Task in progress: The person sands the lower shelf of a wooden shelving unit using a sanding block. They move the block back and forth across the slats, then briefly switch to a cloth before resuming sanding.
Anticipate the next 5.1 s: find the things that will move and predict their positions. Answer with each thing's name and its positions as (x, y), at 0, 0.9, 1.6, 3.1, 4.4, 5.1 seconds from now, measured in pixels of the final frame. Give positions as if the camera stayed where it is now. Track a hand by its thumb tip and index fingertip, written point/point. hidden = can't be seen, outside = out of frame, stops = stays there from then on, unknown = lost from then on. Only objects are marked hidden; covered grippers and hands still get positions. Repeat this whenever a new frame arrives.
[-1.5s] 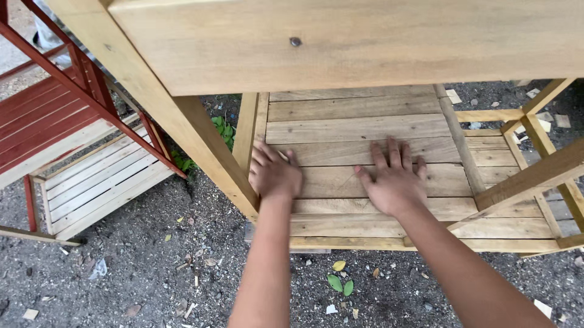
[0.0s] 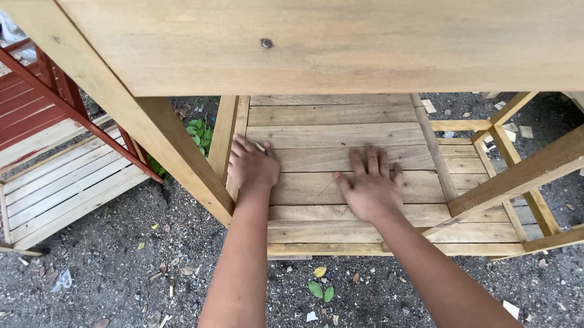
tan sanding pad: (255, 149) (253, 180) (254, 182) (259, 142) (260, 175) (253, 164)
left hand: (266, 141)/(234, 133) (285, 181)/(252, 168) (287, 185)/(257, 169) (265, 137)/(234, 130) (286, 194)/(265, 170) (288, 184)/(270, 160)
right hand: (337, 171)/(354, 147) (337, 177)/(355, 152) (339, 176)/(356, 151) (337, 179)/(354, 155) (335, 178)/(351, 155) (367, 157)/(369, 145)

